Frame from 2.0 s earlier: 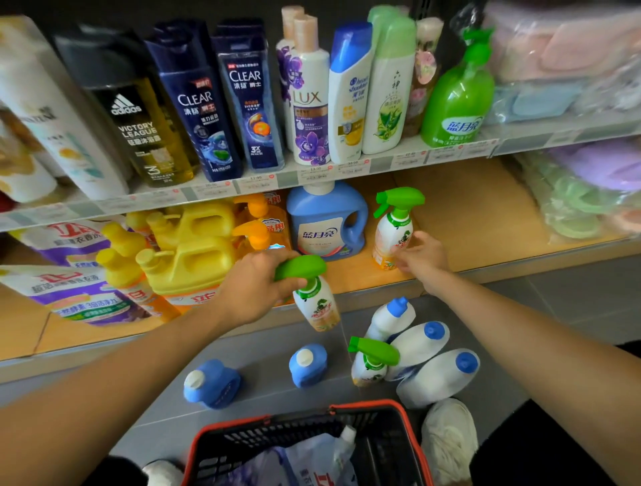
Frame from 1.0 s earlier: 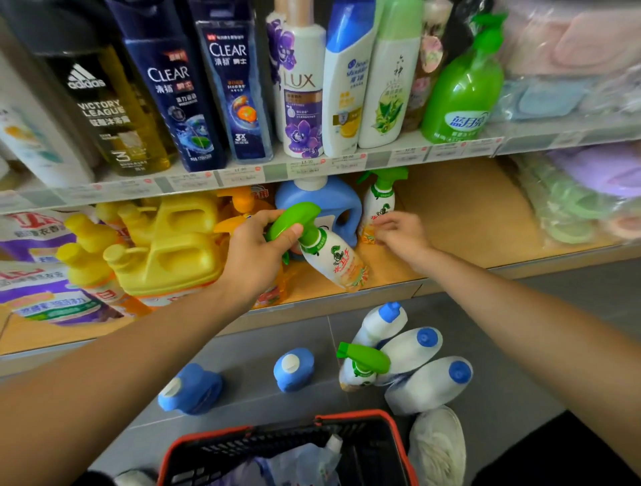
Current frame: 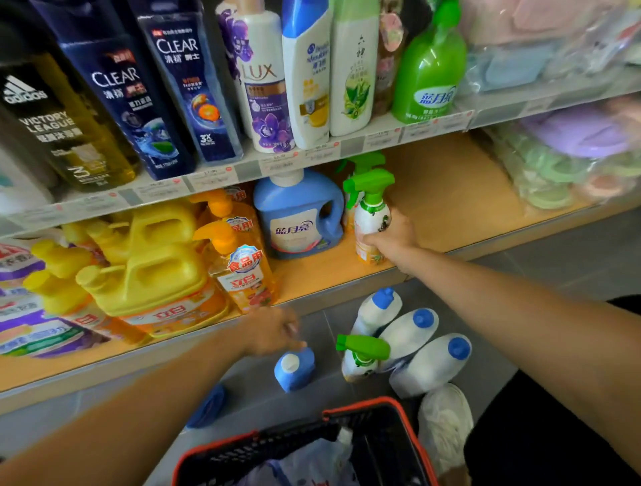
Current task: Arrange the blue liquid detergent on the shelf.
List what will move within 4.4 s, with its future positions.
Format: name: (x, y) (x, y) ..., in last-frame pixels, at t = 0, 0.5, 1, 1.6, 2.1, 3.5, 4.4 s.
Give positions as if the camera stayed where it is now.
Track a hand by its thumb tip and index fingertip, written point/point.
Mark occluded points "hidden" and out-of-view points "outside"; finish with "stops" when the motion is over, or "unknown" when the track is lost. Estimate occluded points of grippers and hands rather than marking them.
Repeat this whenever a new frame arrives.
white spray bottle with green trigger: (372, 218) (366, 214) (362, 207) (364, 195) stops
small blue detergent bottle: (294, 368) (294, 368) (295, 367) (291, 324) (293, 267) (286, 243) (294, 261)
small blue detergent bottle: (207, 407) (207, 407) (207, 407) (207, 407) (190, 411) (297, 304) (333, 243)
left hand: (306, 344)/(298, 334) (285, 353)/(281, 346) (289, 362)/(289, 347) (269, 303)/(269, 290) (200, 403)/(183, 364) (279, 290)/(277, 250) (285, 273)/(281, 227)
right hand: (357, 240)/(378, 219) (361, 231)/(371, 217) (357, 235)/(378, 218) (282, 330)/(279, 296) (298, 271)/(297, 238) (297, 319)/(292, 272) (339, 249)/(336, 212)

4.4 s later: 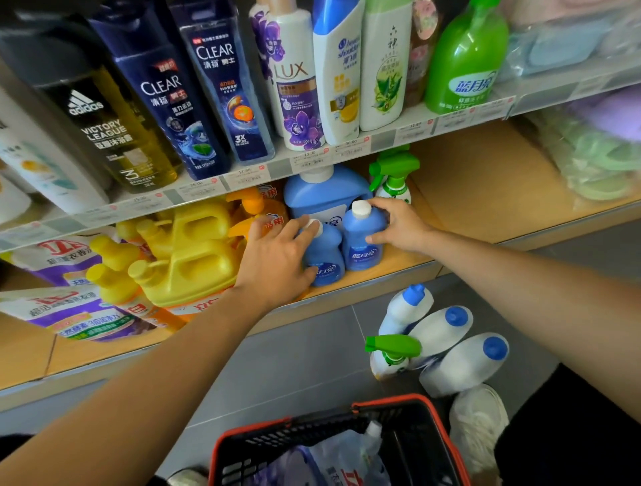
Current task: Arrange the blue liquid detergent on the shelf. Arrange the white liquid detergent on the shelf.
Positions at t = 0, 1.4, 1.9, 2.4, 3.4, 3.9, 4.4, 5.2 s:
white spray bottle with green trigger: (390, 358) (392, 358) (371, 342) (422, 250) (412, 225) stops
small blue detergent bottle: (363, 238) (376, 248) stops
white bottle with blue cap: (405, 311) (453, 225) (464, 199) (467, 194) (482, 196) (466, 190) (446, 180) (425, 167)
left hand: (315, 267)/(311, 222) (387, 350)/(382, 340) (383, 317)/(371, 314) (415, 207)/(411, 211) (403, 210)/(415, 171) (415, 210)/(410, 171) (409, 210)/(403, 172) (411, 211)/(402, 172)
right hand: (368, 244)/(365, 206) (468, 164)/(471, 171) (471, 155)/(473, 152) (471, 144)/(475, 146) (471, 160)/(473, 157) (439, 207)/(491, 161) (422, 187)/(470, 147) (430, 176)/(442, 167)

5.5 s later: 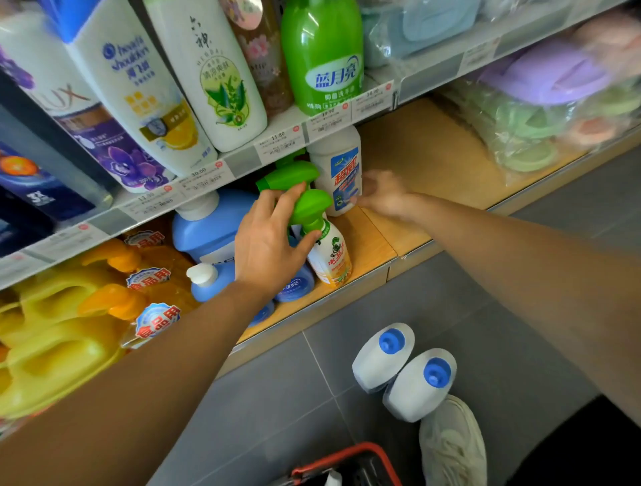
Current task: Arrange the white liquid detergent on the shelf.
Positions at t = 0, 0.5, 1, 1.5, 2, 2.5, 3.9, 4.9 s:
white bottle with blue cap: (383, 357) (379, 363) (373, 333) (372, 332) (405, 301) (407, 205) (338, 170) (338, 170)
white bottle with blue cap: (421, 385) (421, 385) (421, 385) (422, 390) (375, 372) (380, 370) (390, 360) (382, 261)
left hand: (318, 232)/(299, 186) (327, 264)/(317, 233) (422, 412)/(410, 368) (438, 391)/(431, 368) (347, 354)/(343, 343) (354, 361)/(352, 332) (385, 361)/(379, 336) (336, 249)/(319, 220)
right hand: (350, 201)/(359, 177) (404, 363)/(375, 342) (366, 320)/(378, 319) (367, 300)/(379, 297) (382, 242)/(401, 251) (383, 144)/(397, 162) (386, 284)/(380, 267) (404, 289)/(385, 243)

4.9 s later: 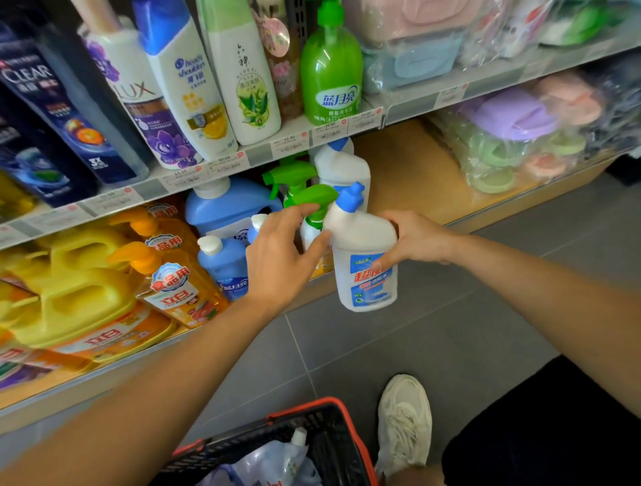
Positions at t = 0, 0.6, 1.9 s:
white bottle with blue cap: (362, 253) (359, 207) (348, 195)
left hand: (326, 230)/(315, 208) (308, 236)/(302, 182) (258, 247)/(252, 213)
right hand: (376, 272)/(365, 234) (365, 226)/(366, 188) (313, 220)/(318, 193)

